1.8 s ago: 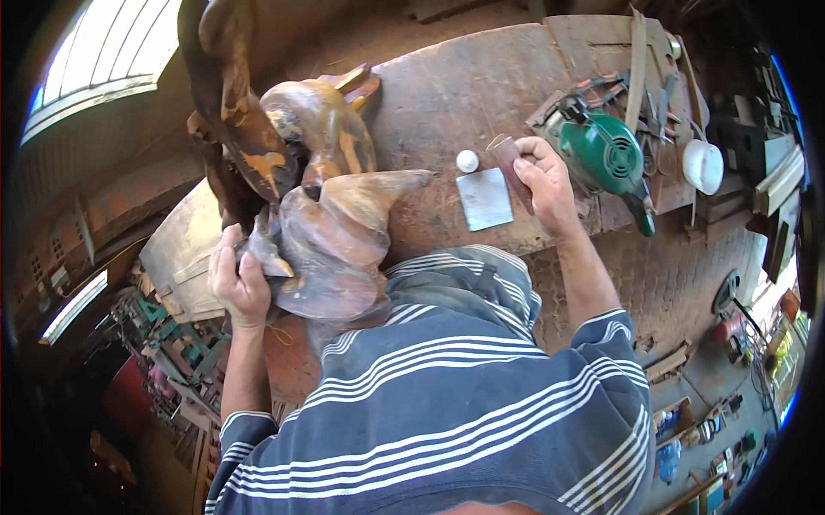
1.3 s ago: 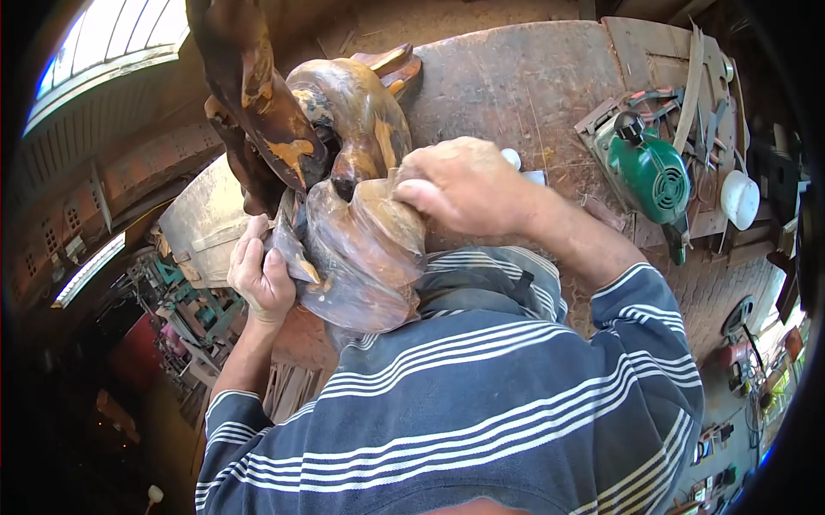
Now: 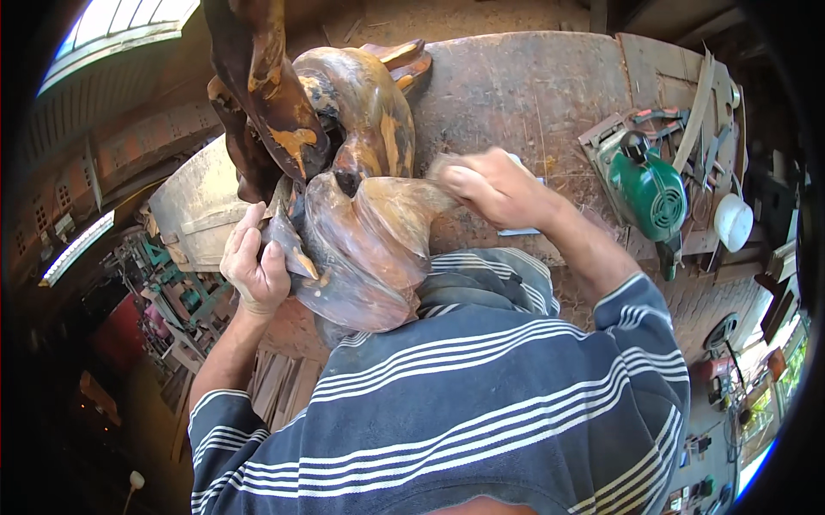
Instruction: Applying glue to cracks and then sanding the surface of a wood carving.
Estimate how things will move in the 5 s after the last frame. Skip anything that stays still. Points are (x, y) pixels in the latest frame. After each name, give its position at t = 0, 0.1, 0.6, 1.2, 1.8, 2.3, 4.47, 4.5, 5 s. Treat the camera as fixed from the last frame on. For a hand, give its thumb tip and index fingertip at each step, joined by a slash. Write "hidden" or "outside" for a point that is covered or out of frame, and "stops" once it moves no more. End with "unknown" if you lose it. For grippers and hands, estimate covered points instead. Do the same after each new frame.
folded brown sandpaper: (445, 173) (399, 186) (552, 219) (576, 231) stops
small white glue bottle: (513, 160) (513, 160) (513, 160) (513, 171) (522, 213) (519, 216) (556, 140) stops
left hand: (274, 237)/(263, 216) (269, 240)/(258, 216) (261, 240)/(252, 208) (266, 244)/(251, 211) (269, 247)/(250, 213) (270, 245)/(256, 217) (248, 230)/(245, 201) stops
right hand: (447, 174)/(444, 187) (405, 180)/(408, 185) (537, 225)/(547, 221) (506, 181)/(515, 151) (521, 235)/(515, 185) (517, 238)/(509, 188) (588, 217)/(598, 205) (597, 224)/(607, 214) (586, 228)/(597, 218)

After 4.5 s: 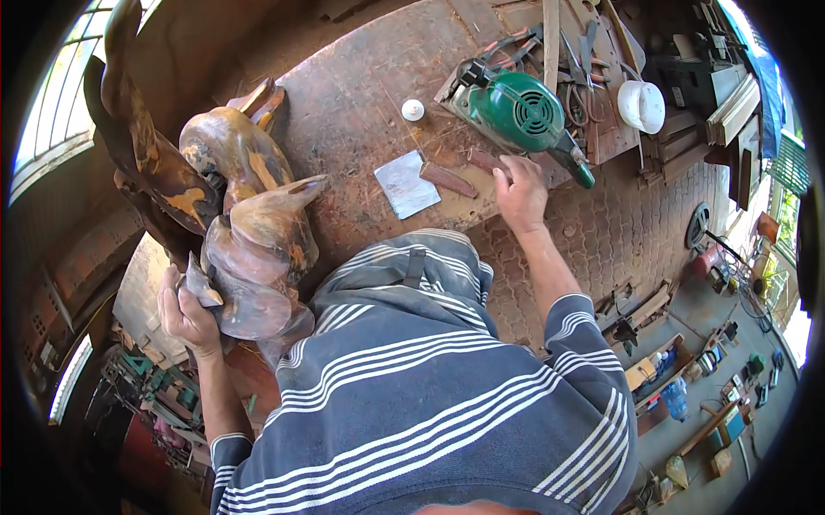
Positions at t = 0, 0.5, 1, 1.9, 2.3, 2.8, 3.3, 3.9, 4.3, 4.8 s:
folded brown sandpaper: (449, 179) (449, 179) (434, 182) (290, 155) (258, 147) (235, 168) (253, 174) (230, 192) (256, 176) (243, 197)
left hand: (177, 290)/(170, 267) (178, 288)/(172, 266) (177, 280)/(172, 262) (191, 287)/(178, 270) (191, 293)/(178, 273) (192, 291)/(184, 276) (192, 295)/(180, 274) (193, 292)/(187, 285) stops
right hand: (495, 171)/(500, 157) (490, 181)/(497, 167) (441, 183)/(446, 171) (322, 173)/(334, 155) (314, 160)/(332, 143) (326, 172)/(336, 175) (302, 171)/(333, 189) (255, 175)/(285, 181) (303, 174)/(317, 186) (253, 174)/(280, 180)

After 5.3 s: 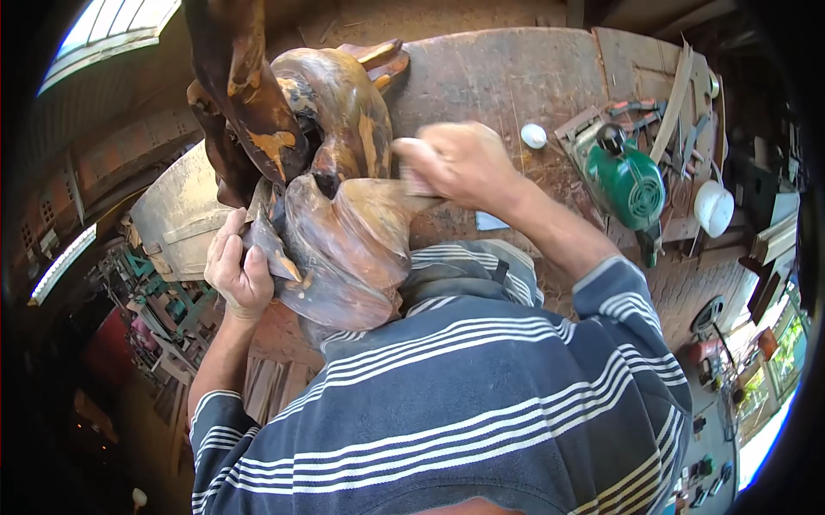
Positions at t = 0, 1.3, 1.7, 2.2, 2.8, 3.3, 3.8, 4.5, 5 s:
folded brown sandpaper: (412, 178) (366, 181) (341, 184) (421, 180) (386, 185) (468, 185) (518, 212) (523, 216) hidden
small white glue bottle: (534, 136) (534, 136) (534, 136) (534, 136) (534, 136) (534, 136) (534, 136) (533, 134) (500, 224)
left hand: (252, 243)/(243, 225) (255, 241)/(244, 229) (258, 244)/(247, 236) (257, 244)/(246, 234) (249, 237)/(241, 220) (244, 237)/(238, 208) (235, 238)/(231, 207) (242, 245)/(236, 220) (242, 247)/(233, 218)
right hand: (393, 169)/(419, 168) (358, 167)/(383, 166) (343, 175)/(360, 166) (400, 158)/(421, 173) (389, 149)/(409, 168) (474, 166)/(484, 178) (522, 183)/(543, 164) (519, 141)/(541, 118) (497, 244)/(505, 199)

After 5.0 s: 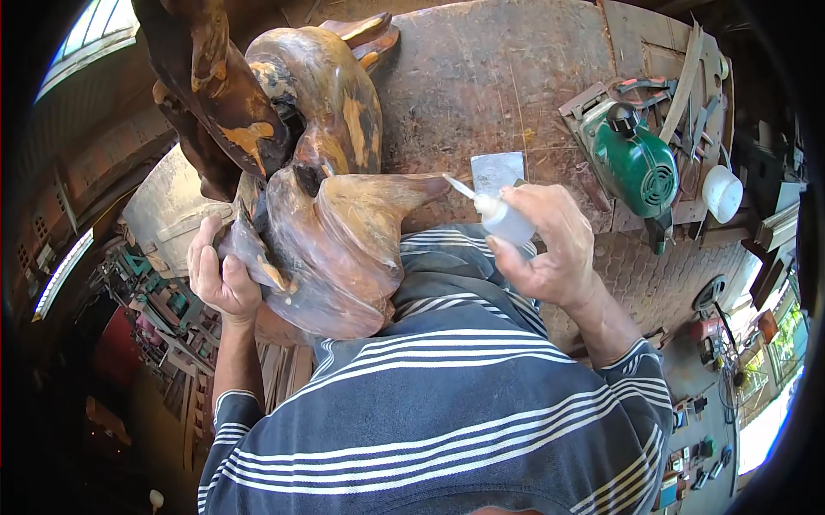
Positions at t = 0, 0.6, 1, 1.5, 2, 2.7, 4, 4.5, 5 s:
small white glue bottle: (504, 220) (488, 233) (489, 231) (493, 227) (496, 228) (512, 221) (558, 162) stops
left hand: (226, 254)/(215, 223) (229, 250)/(218, 224) (228, 250)/(218, 224) (227, 249)/(218, 225) (228, 249)/(218, 223) (226, 247)/(217, 220) (209, 212)/(203, 197) (206, 206)/(204, 203) (209, 193)/(200, 184)
right hand: (500, 236)/(508, 190) (481, 243)/(483, 196) (485, 244)/(487, 195) (486, 242)/(490, 194) (488, 244)/(492, 195) (506, 235)/(510, 190) (560, 192)/(579, 171) (495, 280)/(497, 258) (574, 218)/(582, 203)

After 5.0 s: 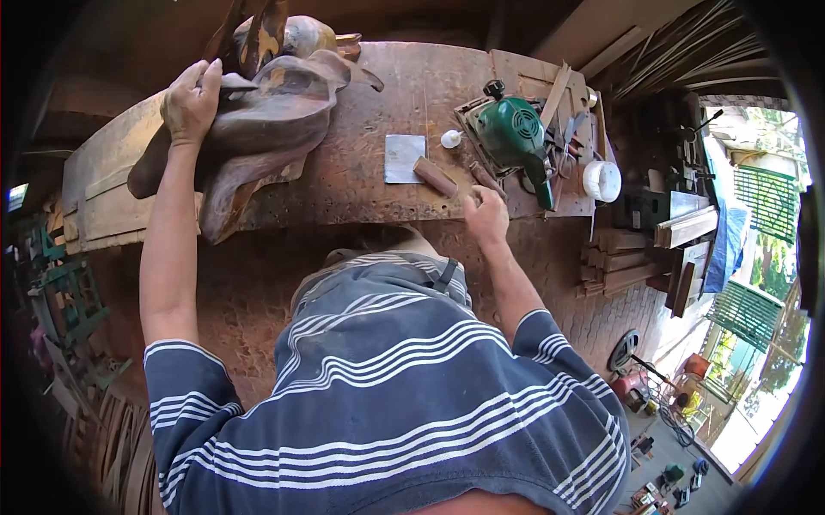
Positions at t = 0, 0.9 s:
left hand: (216, 64)/(208, 63) (195, 80)/(193, 79)

